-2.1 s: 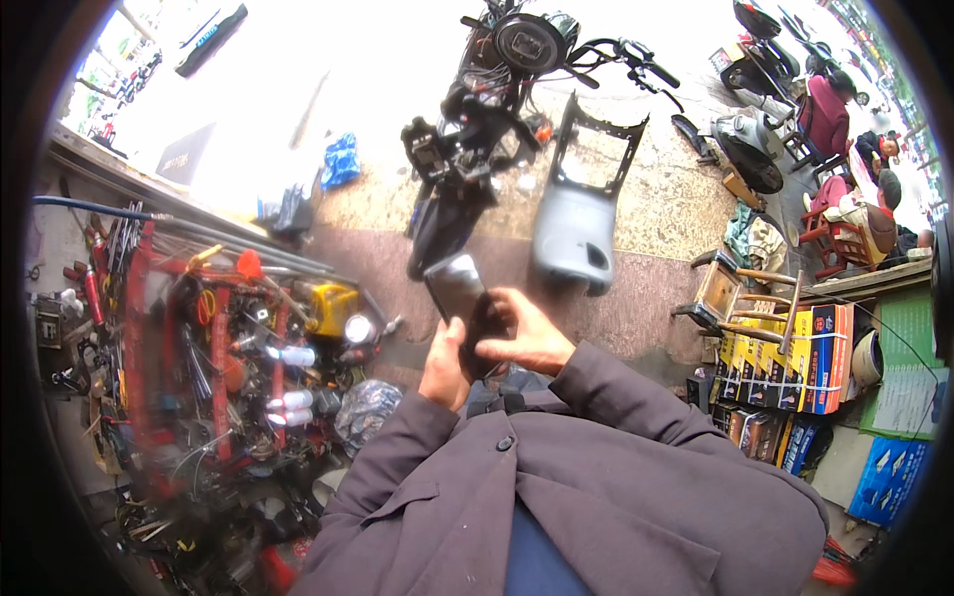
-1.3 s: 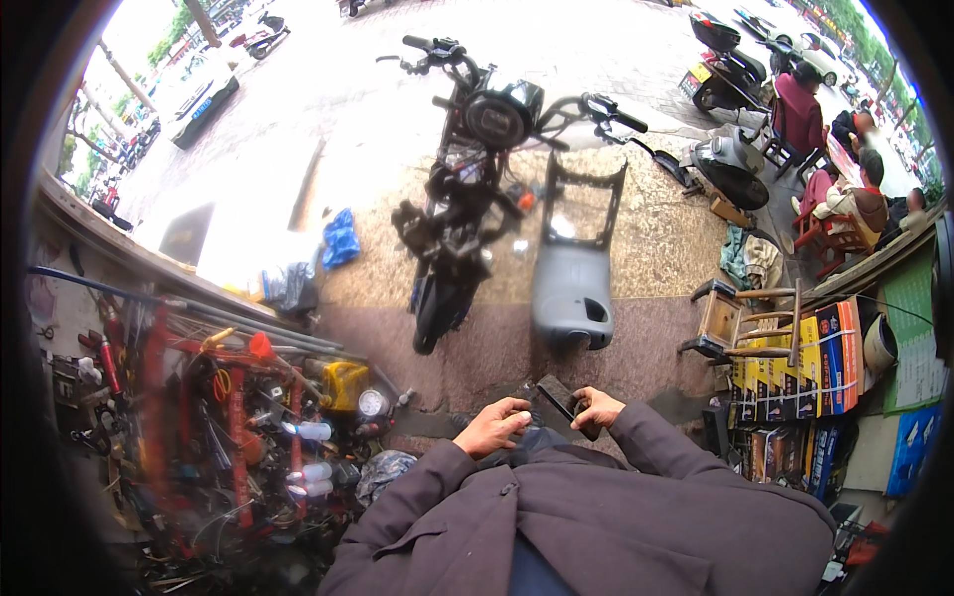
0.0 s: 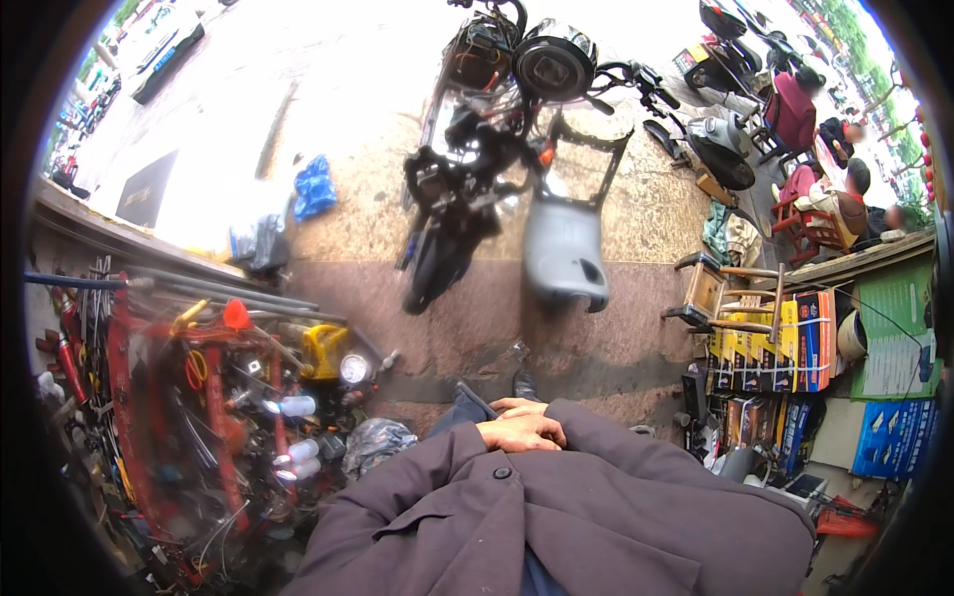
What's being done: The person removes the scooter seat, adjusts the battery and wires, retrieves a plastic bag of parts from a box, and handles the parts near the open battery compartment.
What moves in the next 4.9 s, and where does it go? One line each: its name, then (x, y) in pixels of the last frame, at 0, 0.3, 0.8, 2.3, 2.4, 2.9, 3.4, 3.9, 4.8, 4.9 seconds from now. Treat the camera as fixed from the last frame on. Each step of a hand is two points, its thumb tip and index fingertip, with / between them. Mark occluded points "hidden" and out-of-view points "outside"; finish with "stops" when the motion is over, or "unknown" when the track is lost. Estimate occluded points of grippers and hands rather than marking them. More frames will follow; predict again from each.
left hand: (555, 453)/(560, 445) (566, 463)/(573, 451) (582, 457)/(579, 438) (610, 325)/(609, 314) (593, 314)/(600, 307) (510, 285)/(511, 283) (584, 256)/(577, 256) (635, 234)/(631, 238) (593, 287)/(592, 291) (586, 290)/(586, 293)
right hand: (503, 422)/(498, 406) (539, 430)/(535, 418) (602, 497)/(593, 491) (564, 369)/(557, 356) (565, 364)/(555, 347) (579, 348)/(584, 330) (645, 321)/(646, 306) (699, 335)/(700, 327) (679, 284)/(673, 277) (677, 293)/(671, 285)

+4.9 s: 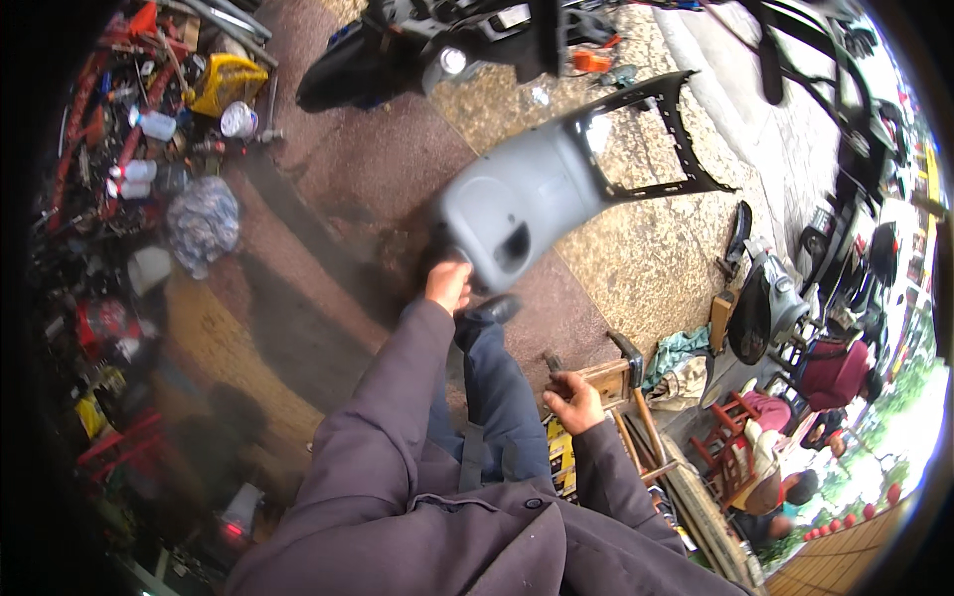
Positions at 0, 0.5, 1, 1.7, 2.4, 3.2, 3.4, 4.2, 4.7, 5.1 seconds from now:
gray plastic scooter leg shield and floor panel: (546, 182) (549, 178) (565, 173) (623, 189) (734, 187) (714, 146) (699, 121) (642, 16) outside (581, 3)
left hand: (468, 265)/(468, 268) (478, 246)/(474, 251) (588, 203)/(586, 207) (737, 273)/(725, 281) (853, 241)/(841, 244) (830, 261)/(819, 258) (822, 260)/(804, 256) (823, 250)/(820, 261) (818, 299)/(819, 324) (803, 301)/(811, 316)
right hand: (545, 396)/(553, 378) (553, 392)/(559, 378) (595, 424)/(601, 409) (701, 338)/(721, 297) (837, 276)/(829, 234) (865, 189)/(847, 160) (866, 165)/(845, 135) (852, 53)/(833, 37) (813, 11)/outside outside

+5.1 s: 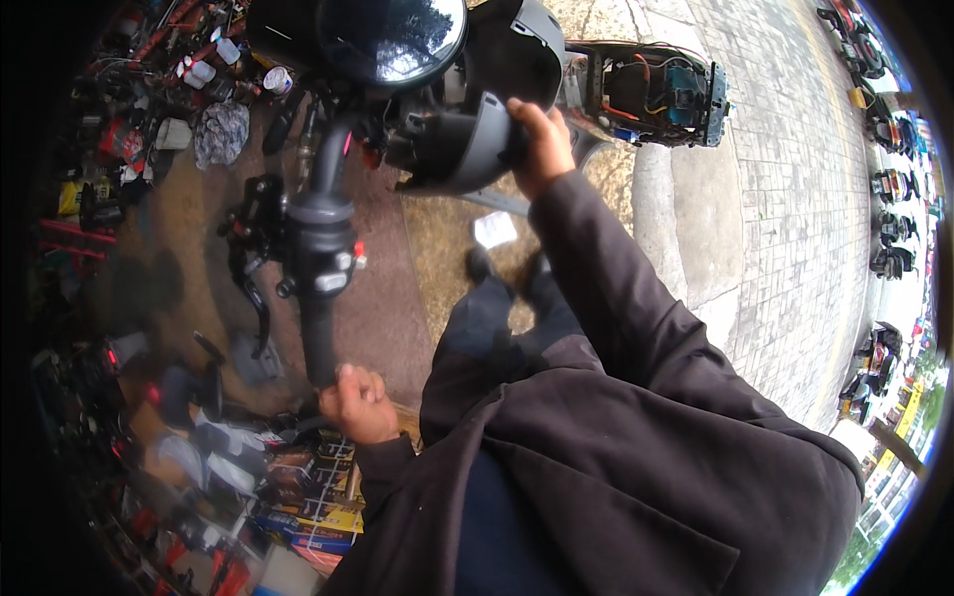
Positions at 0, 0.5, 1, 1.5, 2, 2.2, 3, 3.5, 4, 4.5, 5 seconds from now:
gray plastic scooter leg shield and floor panel: (484, 107) (510, 120) (508, 150) (527, 184) (567, 221) (564, 218) (617, 231) (563, 181) (471, 137) (495, 147) (508, 117)
left hand: (346, 368)/(354, 387) (382, 198)/(376, 203) (380, 224)/(409, 221) (411, 286)/(454, 267) (420, 337)/(399, 277) (423, 335)/(393, 274) (478, 330)/(469, 250) (472, 325)/(441, 253) (460, 290)/(458, 259) (410, 234)/(424, 231) (385, 215)/(405, 210)
right hand: (515, 106)/(520, 95) (486, 132)/(510, 114) (486, 229)/(531, 175) (518, 325)/(568, 236) (636, 366)/(620, 243) (655, 354)/(622, 240) (656, 173)/(628, 164) (637, 187)/(630, 192) (631, 223)/(631, 232) (651, 217)/(650, 216) (685, 220)/(685, 219)

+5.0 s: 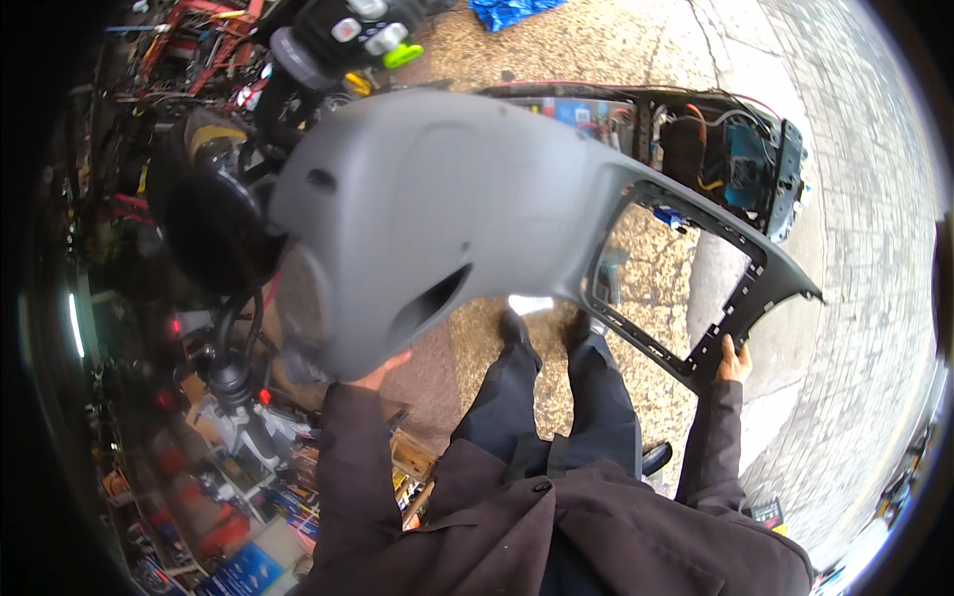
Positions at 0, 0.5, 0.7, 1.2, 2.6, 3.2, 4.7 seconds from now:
gray plastic scooter leg shield and floor panel: (499, 209) (522, 178) (486, 170) (465, 158) (447, 168) (428, 171) (435, 169)
right hand: (726, 336)/(729, 332) (730, 306)/(732, 301) (719, 285)/(721, 280) (692, 242)/(694, 238) (620, 146)/(622, 149) (592, 133)/(600, 129) (592, 135)/(599, 131)

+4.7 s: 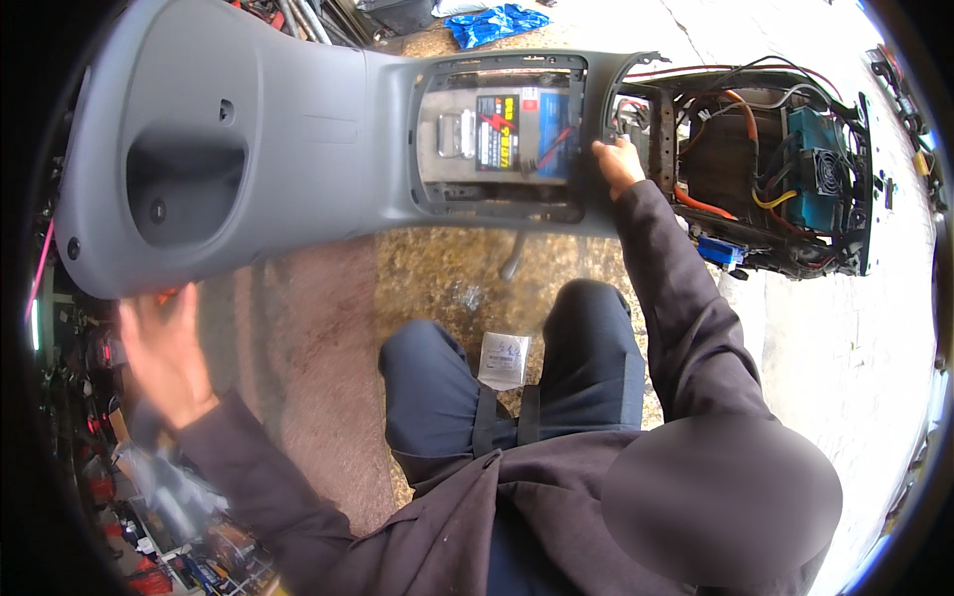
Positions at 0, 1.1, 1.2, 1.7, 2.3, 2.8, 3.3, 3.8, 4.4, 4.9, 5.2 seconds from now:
gray plastic scooter leg shield and floor panel: (328, 146) (349, 136) (348, 135) (361, 130) (355, 126) (345, 130) (340, 131) (345, 134) (350, 132) stops
red and black battery cable: (555, 146) (555, 146) (555, 146) hidden hidden (646, 117) (649, 125) (632, 136) (627, 137) (635, 135) (642, 134)
left hand: (123, 306)/(129, 271) (588, 191)/(550, 172) (580, 187)/(542, 169) (587, 144)/(588, 151) (578, 140)/(590, 147) (577, 144)/(575, 149) (576, 147)/(575, 154) (580, 151)/(575, 154) (584, 156)/(568, 151) (588, 161)/(576, 147) (554, 190)/(537, 164)
right hand: (592, 143)/(599, 142) (594, 167)/(591, 160) (594, 167)/(591, 160) (603, 168)/(597, 160) (614, 133)/(590, 145) (661, 129)/(653, 118) (655, 146)/(660, 140) (623, 163)/(634, 152) (625, 161)/(641, 148) (597, 141)/(600, 114) (577, 126)/(579, 108)

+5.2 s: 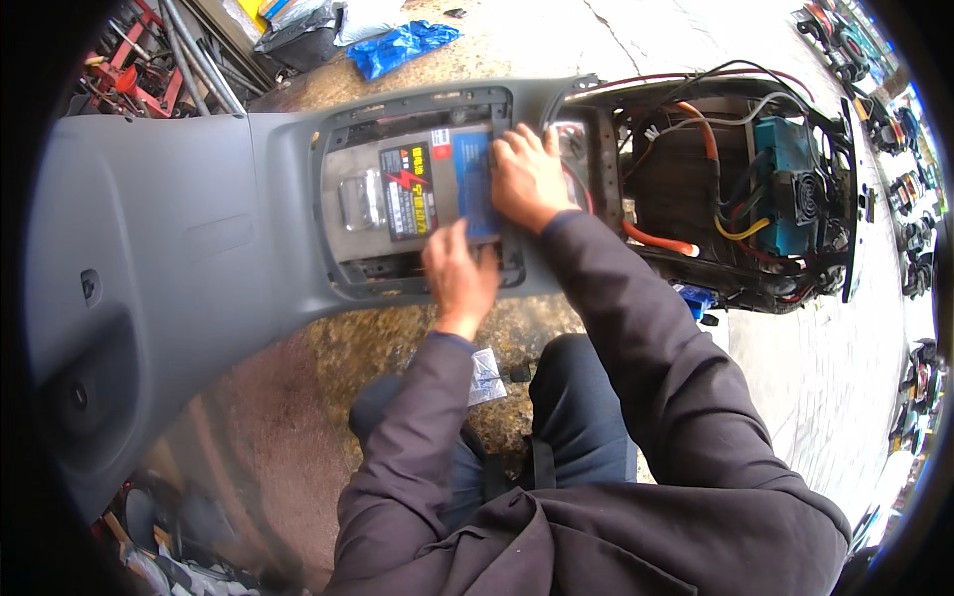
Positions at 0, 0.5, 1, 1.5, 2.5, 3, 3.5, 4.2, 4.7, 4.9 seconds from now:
gray plastic scooter leg shield and floor panel: (246, 221) (242, 233) (238, 235) (240, 236) (240, 240) (241, 239) (243, 236) (254, 233) (256, 221) (256, 212)
left hand: (484, 247)/(459, 221) (357, 233)/(330, 203) (352, 191)/(320, 162) (364, 170)/(332, 142) (323, 278)/(316, 258) (358, 290)/(344, 272) (481, 298)/(473, 267) (481, 289)/(480, 252) (481, 288)/(473, 248) (488, 284)/(480, 246)
right hand: (501, 169)/(501, 145) (498, 175)/(498, 150) (497, 168)/(492, 152) (505, 166)/(499, 151) (500, 161)/(499, 144) (500, 164)/(499, 147) (522, 311)/(529, 300) (530, 289)/(535, 279) (596, 282)/(595, 276) (598, 277)/(595, 270)

